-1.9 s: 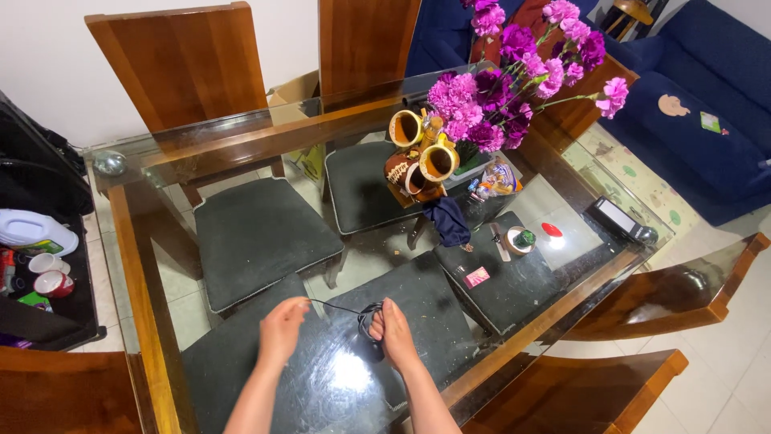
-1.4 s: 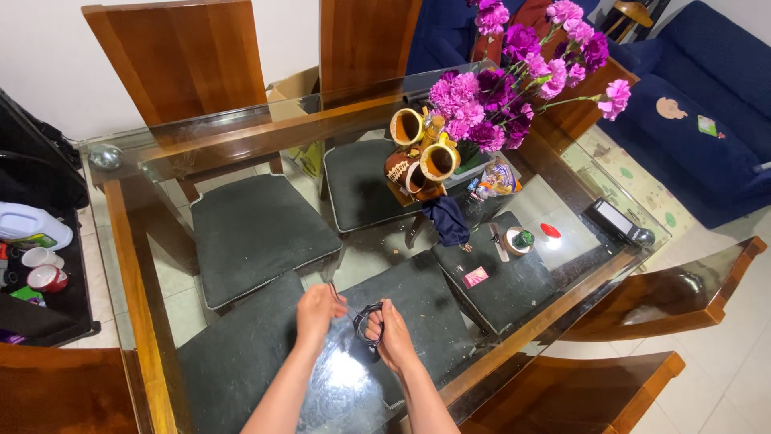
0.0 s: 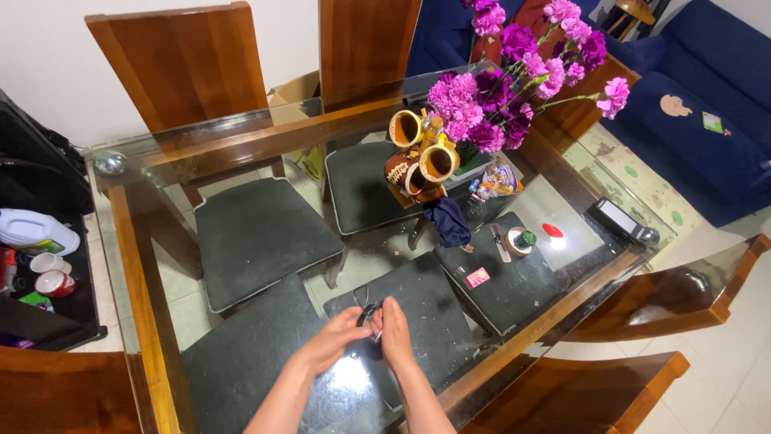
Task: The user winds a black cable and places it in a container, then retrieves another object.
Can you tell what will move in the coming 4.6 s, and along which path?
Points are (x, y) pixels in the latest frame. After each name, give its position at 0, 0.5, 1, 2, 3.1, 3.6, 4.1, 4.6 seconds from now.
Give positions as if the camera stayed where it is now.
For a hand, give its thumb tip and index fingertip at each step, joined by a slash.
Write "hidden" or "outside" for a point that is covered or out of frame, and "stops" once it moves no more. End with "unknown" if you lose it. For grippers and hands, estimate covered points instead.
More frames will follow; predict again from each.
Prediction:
black power adapter with cable: (369, 323) (379, 315) (390, 311) (369, 320) (367, 315) (368, 311) (378, 312) (387, 314)
left hand: (367, 329)/(368, 312) (362, 344)/(350, 291) (318, 349)/(319, 345) (367, 330)/(373, 319) (377, 326)/(375, 314) (386, 352)/(385, 340) (384, 321)/(386, 312) (385, 317)/(382, 308)
right hand: (389, 299)/(382, 316) (404, 293)/(393, 308) (421, 290)/(408, 307) (387, 297)/(369, 301) (381, 298)/(374, 311) (391, 293)/(367, 305) (407, 304)/(360, 315) (354, 333)/(355, 310)

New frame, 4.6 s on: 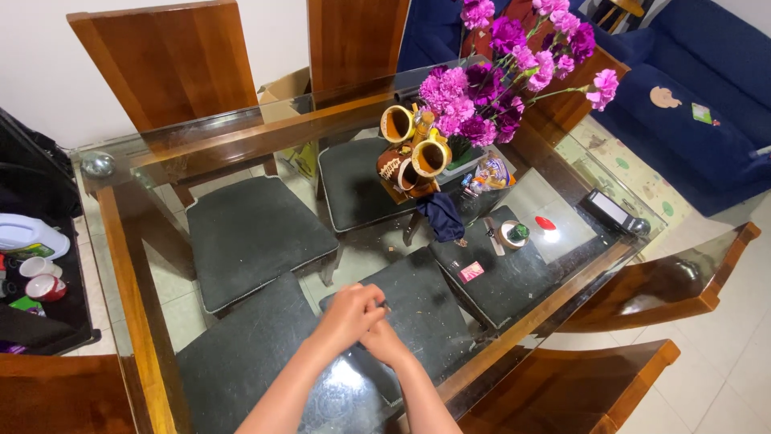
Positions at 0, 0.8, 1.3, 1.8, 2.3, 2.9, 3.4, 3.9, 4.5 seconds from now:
black power adapter with cable: (383, 309) (358, 318) (364, 316) (369, 317) (360, 311) (356, 320) (342, 329) (276, 431) outside
left hand: (382, 311)/(378, 303) (353, 275)/(348, 274) (351, 304)/(357, 309) (367, 329)/(361, 308) (342, 301)/(336, 276) (334, 297)/(344, 290) (327, 325)/(326, 299) (244, 429)/(257, 399) outside
right hand: (351, 328)/(351, 305) (348, 327)/(363, 324) (354, 322)/(367, 312) (364, 321)/(371, 305) (363, 310)/(358, 301) (348, 351)/(374, 302) (350, 341)/(354, 310) (309, 427)/(277, 375) outside

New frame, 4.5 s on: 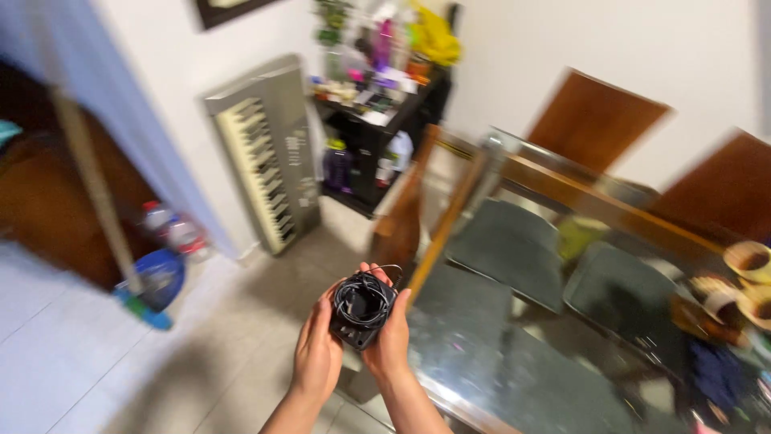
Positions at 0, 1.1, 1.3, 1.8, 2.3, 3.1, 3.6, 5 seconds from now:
black power adapter with cable: (360, 309) outside outside outside outside (52, 122) (62, 133) (20, 118)
left hand: (320, 300)/(345, 280) outside outside outside outside (62, 147)/(81, 141) (62, 147)/(74, 141) (9, 177)/(10, 172)
right hand: (410, 290)/(374, 267) outside outside outside outside (63, 121)/(69, 126) (37, 120)/(50, 126) outside/(4, 162)

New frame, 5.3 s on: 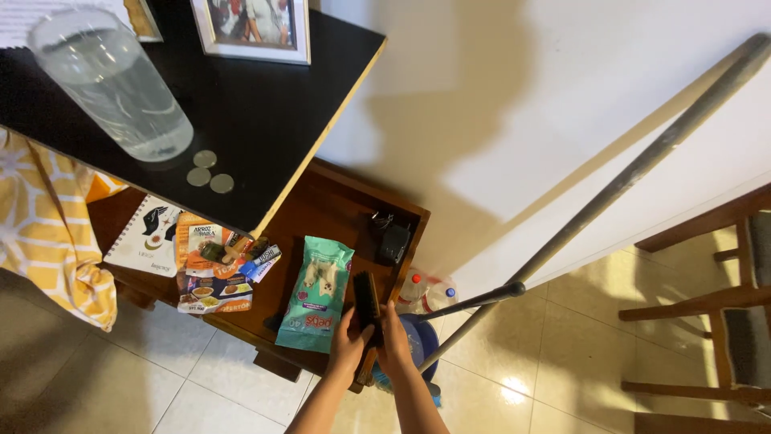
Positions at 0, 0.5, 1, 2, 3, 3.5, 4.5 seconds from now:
black-bristled wooden brush: (366, 306) (399, 355) (388, 372) (388, 372) (393, 366) (374, 368) outside
teal pack of pet wipes: (314, 293) (314, 293) (321, 289) (335, 311) (339, 305) (345, 307) (345, 307)
left hand: (373, 328)/(359, 308) (379, 380)/(381, 354) (323, 328)/(311, 313) (355, 314)/(354, 286) (367, 315)/(368, 294) (354, 361)/(357, 343) outside
right hand: (391, 305)/(370, 304) (402, 341)/(396, 337) (391, 351)/(385, 352) (392, 353)/(387, 352) (396, 346)/(391, 345) (379, 348)/(375, 344) outside

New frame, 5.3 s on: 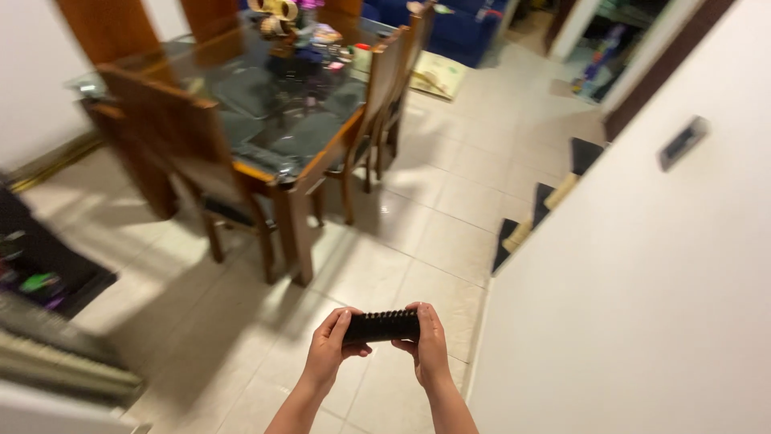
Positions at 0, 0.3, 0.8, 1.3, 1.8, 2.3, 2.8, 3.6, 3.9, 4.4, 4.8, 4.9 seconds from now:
black-bristled wooden brush: (382, 325) (438, 253) (485, 144) (520, 91) (547, 62) (610, 56) (636, 88) (642, 95) (615, 78) stops
white cord: hidden (616, 156) (616, 156) (616, 156) (616, 156) (616, 156) (616, 156) (616, 156) (621, 158) (618, 114) (592, 88) (589, 86)
left hand: (346, 312)/(362, 317) (405, 251)/(416, 259) (452, 154)/(466, 162) (492, 108)/(501, 111) (524, 83)/(529, 90) (575, 111)/(587, 108) (597, 135)/(611, 136) (597, 142)/(613, 145) (602, 153)/(604, 153) (614, 88)/(616, 87) (560, 67)/(559, 67) (558, 69)/(557, 70)
right hand: (424, 307)/(407, 310) (468, 262)/(452, 264) (509, 177)/(496, 178) (536, 128)/(525, 131) (555, 105)/(547, 107) (589, 113)/(600, 117) (595, 147)/(607, 155) (601, 149)/(613, 157) (618, 146)/(622, 151) (627, 112)/(619, 115) (629, 97)/(621, 101) (622, 95)/(620, 96)

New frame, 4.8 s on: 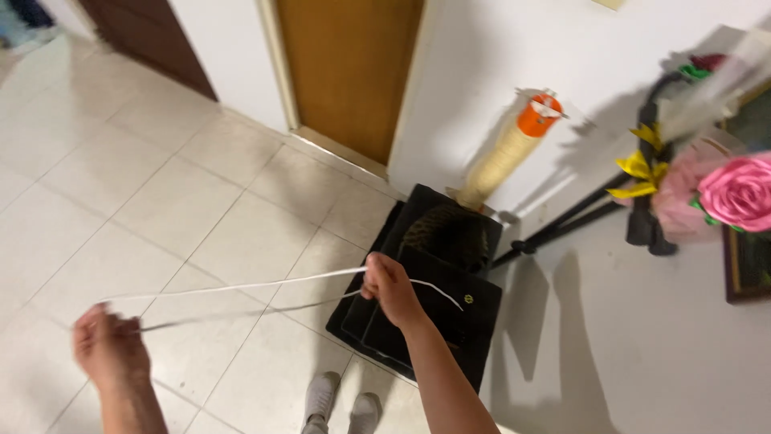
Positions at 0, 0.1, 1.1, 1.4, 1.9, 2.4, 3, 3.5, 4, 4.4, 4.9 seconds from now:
white cord: (265, 286) (254, 288) (272, 283) (278, 282) (264, 281) (255, 281) (256, 280) (245, 289) (232, 299) (216, 317) (209, 303)
left hand: (100, 308)/(100, 310) (108, 316)/(112, 321) (173, 287)/(184, 282) (228, 307)/(236, 305) (235, 309)/(245, 306) (231, 315)/(235, 319) (217, 303)/(226, 301) (218, 306)/(229, 302) (199, 299)/(206, 304) (177, 312)/(184, 309) (187, 298)/(202, 297)
right hand: (372, 256)/(380, 281) (357, 266)/(358, 271) (282, 307)/(281, 316) (258, 278)/(239, 282) (261, 267)/(239, 275) (269, 266)/(246, 256) (282, 276)/(228, 264) (269, 284)/(214, 276) (264, 288)/(198, 319) (236, 309)/(206, 336) (201, 305)/(188, 311)

